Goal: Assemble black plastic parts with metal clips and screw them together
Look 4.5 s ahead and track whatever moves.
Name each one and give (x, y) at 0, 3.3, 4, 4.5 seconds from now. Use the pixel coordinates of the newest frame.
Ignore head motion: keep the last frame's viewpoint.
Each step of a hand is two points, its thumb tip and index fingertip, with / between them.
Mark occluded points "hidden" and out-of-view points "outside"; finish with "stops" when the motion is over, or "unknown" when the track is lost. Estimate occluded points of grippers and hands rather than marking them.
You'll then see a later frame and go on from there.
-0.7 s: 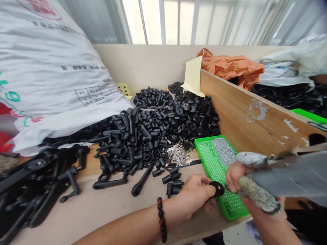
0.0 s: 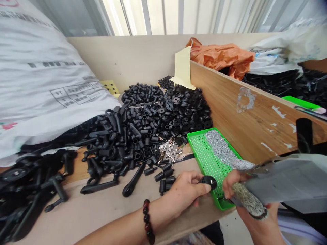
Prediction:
grey electric screwdriver: (286, 182) (175, 155) stops
left hand: (213, 189)/(211, 187) (120, 162)/(127, 153) (158, 168)/(163, 165) (170, 160)/(171, 164)
right hand: (271, 189)/(236, 196) (196, 161)/(189, 157) (185, 162)/(174, 158) (187, 162)/(178, 158)

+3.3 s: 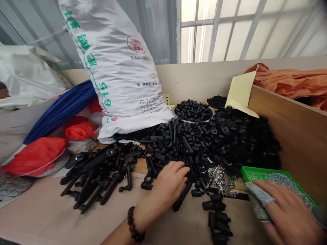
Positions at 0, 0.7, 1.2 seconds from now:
left hand: (179, 172)/(184, 166) (214, 195)/(218, 194) (231, 193)/(230, 198)
right hand: (271, 212)/(261, 201) (245, 202)/(229, 190) (256, 207)/(242, 195)

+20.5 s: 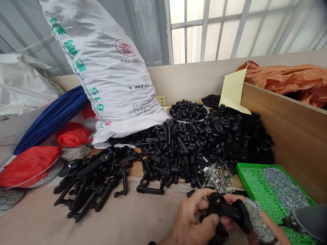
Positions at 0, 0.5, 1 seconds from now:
black plastic crank arm: (215, 210) (227, 208) (228, 208)
left hand: (221, 220)/(220, 199) (231, 232)/(234, 199) (236, 228)/(234, 200)

